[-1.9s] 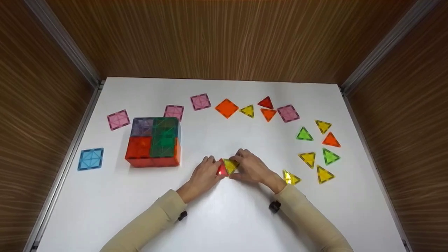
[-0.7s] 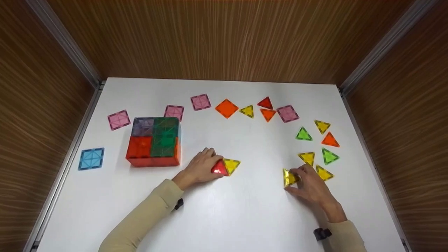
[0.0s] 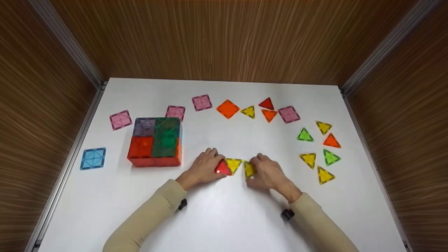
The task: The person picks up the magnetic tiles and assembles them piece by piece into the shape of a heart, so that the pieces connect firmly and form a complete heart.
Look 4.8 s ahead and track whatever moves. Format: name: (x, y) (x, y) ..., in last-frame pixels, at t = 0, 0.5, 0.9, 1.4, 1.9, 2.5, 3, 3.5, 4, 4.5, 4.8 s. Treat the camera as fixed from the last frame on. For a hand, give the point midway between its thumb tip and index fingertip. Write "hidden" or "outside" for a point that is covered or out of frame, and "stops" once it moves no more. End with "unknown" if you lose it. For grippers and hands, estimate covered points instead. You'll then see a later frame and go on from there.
red triangle tile: (223, 169) (223, 167) (225, 163) (230, 151) (228, 142) (226, 141) stops
yellow triangle tile: (233, 165) (234, 163) (235, 159) (239, 148) (237, 141) stops
yellow triangle tile: (249, 170) (244, 166) (244, 162) (249, 151) (245, 142) stops
yellow triangle tile: (249, 111) (249, 111) (249, 111) (249, 111) (249, 111) (249, 111) (249, 112) (262, 129) (262, 132) (261, 145) (238, 163)
left hand: (229, 165) (229, 164) (231, 160) (237, 147) (231, 139) (229, 140) stops
right hand: (252, 170) (246, 165) (247, 160) (251, 149) (249, 141) (250, 135) (254, 122) (266, 138) (266, 131) (262, 144) (242, 161)

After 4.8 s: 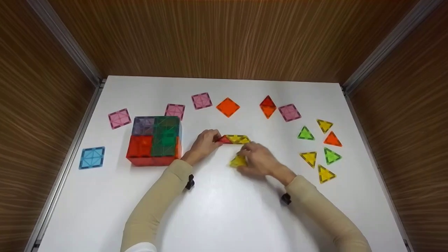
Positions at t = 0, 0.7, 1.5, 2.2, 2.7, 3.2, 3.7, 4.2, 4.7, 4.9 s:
yellow triangle tile: (238, 162) (229, 167) stops
yellow triangle tile: (309, 157) (309, 157) (309, 158) (274, 163) (242, 167) (237, 164) stops
yellow triangle tile: (326, 174) (326, 174) (326, 174) (326, 174) (326, 174) (326, 174) (326, 174) (324, 174) (316, 174) (299, 171)
left hand: (225, 140) (220, 141) (235, 167) (234, 166) (234, 166) (234, 166) (237, 165) (238, 166) unknown
right hand: (242, 160) (245, 162) (312, 157) (278, 161) (245, 165) (242, 166) (261, 163) (321, 171) (314, 173) (299, 170)

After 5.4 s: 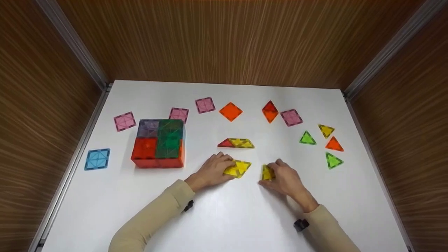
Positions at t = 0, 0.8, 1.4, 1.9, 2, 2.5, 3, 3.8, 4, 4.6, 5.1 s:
yellow triangle tile: (232, 171) (232, 170) (230, 167) (232, 164) stops
yellow triangle tile: (267, 174) (251, 172) (249, 168) (248, 164) stops
blue square tile: (97, 159) (97, 159) (97, 159) (97, 159) (97, 159) (97, 159) (97, 159) (98, 159) (99, 158) (105, 141) (158, 125)
left hand: (240, 169) (239, 169) (237, 160) (236, 162) (236, 162) (235, 161) (207, 146) (102, 148) (105, 155) (111, 138) (166, 124)
right hand: (267, 173) (253, 171) (252, 164) (251, 163) (250, 163) (252, 162) (256, 162) stops

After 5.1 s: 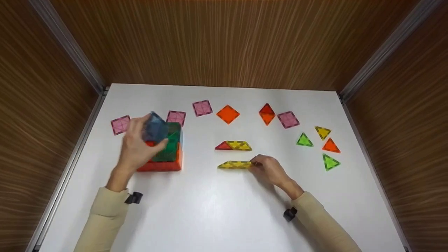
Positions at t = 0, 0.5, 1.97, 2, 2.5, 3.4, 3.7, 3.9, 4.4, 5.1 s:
blue square tile: (155, 128) (211, 153) (220, 154) stops
pink square tile: (121, 125) (121, 125) (121, 125) (121, 125) (122, 124) (122, 124) (117, 130) (116, 135) (117, 137) (111, 136)
left hand: (163, 127) (217, 151) (199, 138) (194, 136) (132, 119) (128, 132) (124, 138) (121, 141) (120, 138) (117, 136)

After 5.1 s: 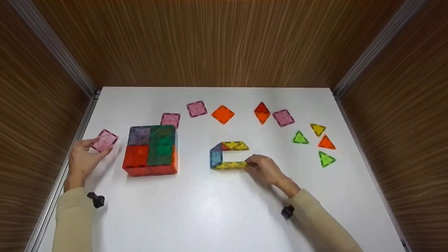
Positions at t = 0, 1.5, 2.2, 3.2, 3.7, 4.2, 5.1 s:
pink square tile: (104, 141) (225, 150) (233, 152) stops
multicolored magnetic tile box: (150, 150) (150, 150) (150, 150) (146, 149) (123, 148) (119, 148) (119, 148)
left hand: (110, 141) (228, 151) (231, 147) (175, 142) (152, 142) (163, 135) (179, 123)

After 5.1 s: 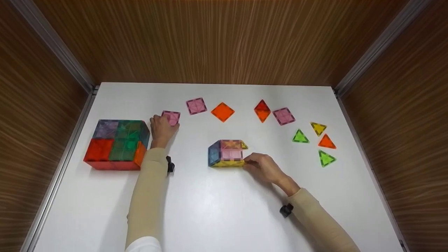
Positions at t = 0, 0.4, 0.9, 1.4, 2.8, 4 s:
pink square tile: (170, 118) (185, 125) (225, 149) (237, 158) (248, 154) (247, 154)
left hand: (179, 120) (192, 127) (227, 153) (237, 160) (226, 150) (138, 141)
right hand: (248, 163) (249, 162) (245, 151) (243, 156) (250, 153) (246, 153)

